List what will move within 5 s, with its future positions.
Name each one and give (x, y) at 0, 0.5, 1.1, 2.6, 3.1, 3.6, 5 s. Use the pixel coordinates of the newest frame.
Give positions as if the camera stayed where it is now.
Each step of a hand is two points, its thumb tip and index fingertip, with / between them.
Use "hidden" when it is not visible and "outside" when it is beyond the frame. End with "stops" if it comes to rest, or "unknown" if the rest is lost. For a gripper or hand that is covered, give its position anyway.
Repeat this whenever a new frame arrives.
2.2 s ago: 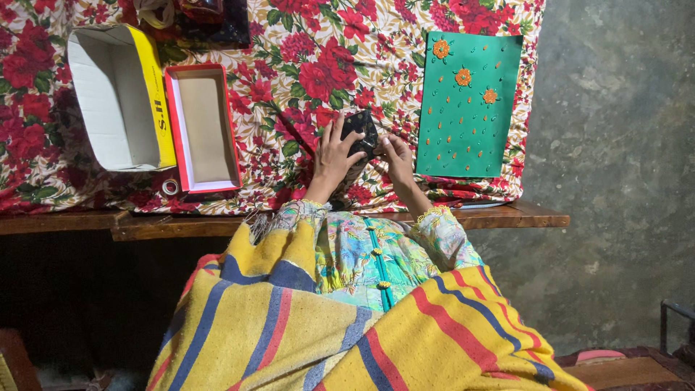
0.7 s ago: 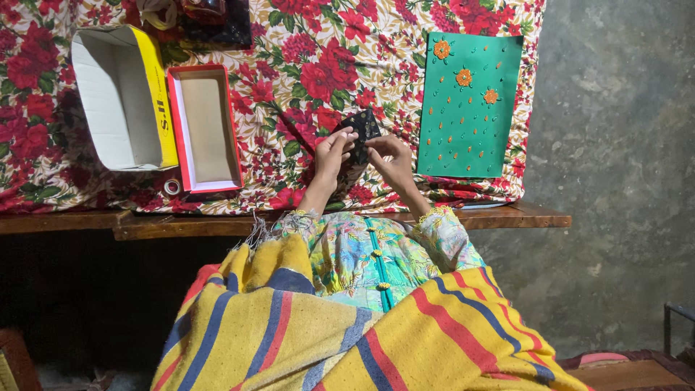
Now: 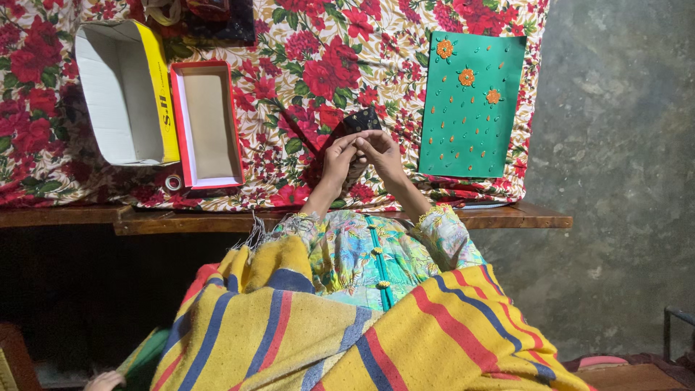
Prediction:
left hand: (357, 140)/(365, 134) (348, 139)/(354, 132) (343, 145)/(344, 135) (288, 214)/(284, 212) (270, 222)/(271, 216) (278, 213)/(285, 209) (288, 215)/(288, 221)
right hand: (361, 140)/(361, 135) (359, 139)/(353, 134) (355, 145)/(351, 141) (286, 210)/(282, 208) (289, 195)/(289, 195) (271, 219)/(270, 218) (275, 213)/(274, 199)

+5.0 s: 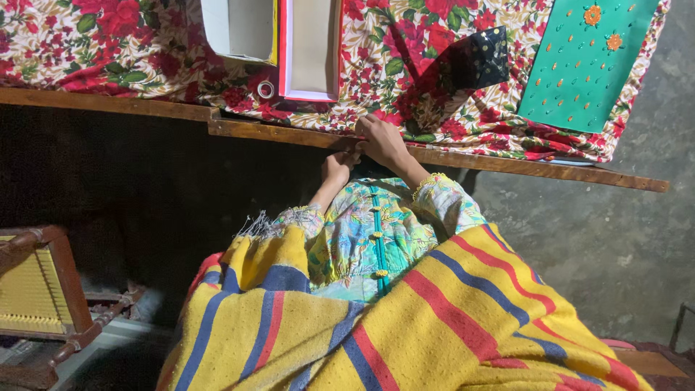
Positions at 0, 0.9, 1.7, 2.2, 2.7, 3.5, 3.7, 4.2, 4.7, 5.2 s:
black polka-dot wrapped gift box: (479, 60) (479, 60) (479, 60) (479, 60) (479, 60) (479, 60) outside (499, 0) (489, 6) (490, 6)
left hand: (358, 154)/(355, 161) (354, 157)/(347, 158) (335, 148)/(323, 151) (395, 126)/(395, 119) (431, 108)/(440, 89) (458, 59)/(468, 33) (460, 38)/(474, 10) (464, 34)/(472, 9) (449, 63)/(469, 13) (448, 64)/(472, 12)
right hand: (358, 146)/(362, 130) (358, 143)/(355, 134) (386, 127)/(379, 124) (408, 128)/(402, 122) (420, 118)/(422, 109) (475, 61)/(476, 46) (477, 41)/(484, 21) (488, 22)/(491, 9) (482, 28)/(482, 24) (486, 26)/(489, 22)

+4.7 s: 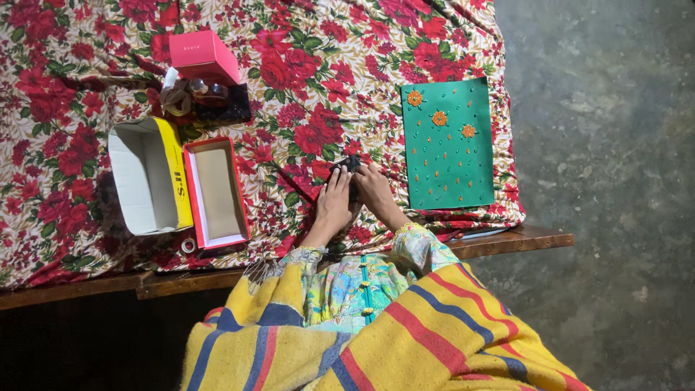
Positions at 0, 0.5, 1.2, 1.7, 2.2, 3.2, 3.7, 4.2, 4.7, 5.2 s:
black polka-dot wrapped gift box: (349, 174) (349, 174) (351, 176) (346, 175) (348, 187) (352, 192) (352, 192) (351, 191) (351, 192) (343, 193)
left hand: (346, 210)/(347, 173) (347, 210)/(349, 172) (348, 207)/(348, 172) (344, 205)/(348, 172) (353, 196)/(342, 161) (362, 212)/(347, 176) (361, 213)/(348, 177) (361, 211)/(347, 175) (362, 207)/(345, 176) (336, 191)/(320, 179)
right hand: (358, 183)/(357, 180) (361, 180)/(361, 177) (362, 164)/(364, 162) (358, 190)/(352, 174) (366, 220)/(361, 203) (368, 205)/(373, 196) (373, 204)/(372, 192) (369, 204)/(371, 192) (370, 202)/(373, 197) (357, 215)/(359, 180)

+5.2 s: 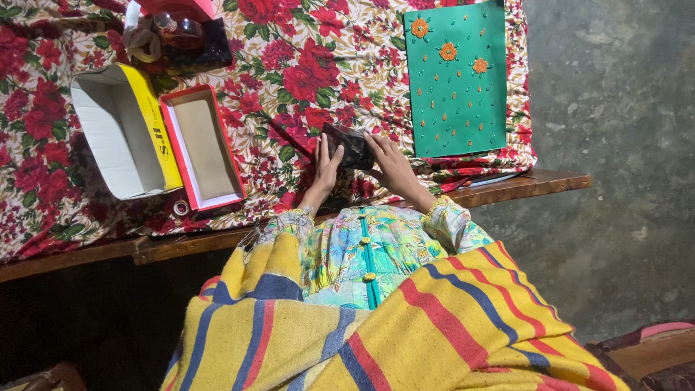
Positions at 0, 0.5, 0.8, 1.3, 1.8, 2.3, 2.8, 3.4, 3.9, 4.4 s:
left hand: (340, 146)/(322, 133) (342, 147)/(327, 128) (337, 152)/(337, 132) (347, 155)/(348, 138) (350, 157)/(348, 142) (346, 162)/(343, 148) (343, 165)/(343, 150) (354, 189)/(351, 144) (360, 183)/(355, 137) (360, 184)/(357, 137)
right hand: (365, 173)/(367, 133) (365, 180)/(358, 147) (365, 182)/(359, 153) (364, 179)/(363, 151) (365, 178)/(362, 150) (367, 178)/(360, 152) (367, 179)/(361, 153) (351, 172)/(350, 159) (358, 163)/(359, 153) (357, 164)/(359, 151)

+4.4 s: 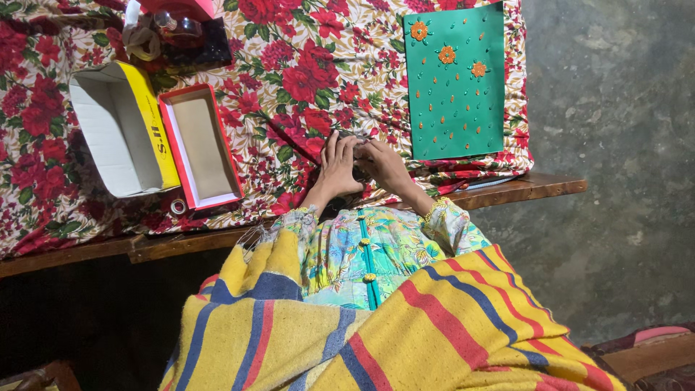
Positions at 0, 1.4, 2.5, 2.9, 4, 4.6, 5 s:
black polka-dot wrapped gift box: (356, 154) (356, 159) (391, 96) (391, 107) (388, 111) (346, 139) (349, 156)
left hand: (360, 185)/(357, 139) (346, 173)/(352, 153) (337, 145)/(319, 107) (330, 153)/(314, 124) (328, 156)/(321, 129) (334, 139)/(325, 120) (342, 159)/(331, 149)
right hand: (357, 165)/(359, 152) (376, 161)/(371, 171) (392, 140)/(360, 126) (386, 157)/(368, 138) (385, 161)/(380, 138) (363, 130)/(342, 160) (365, 144)/(379, 156)

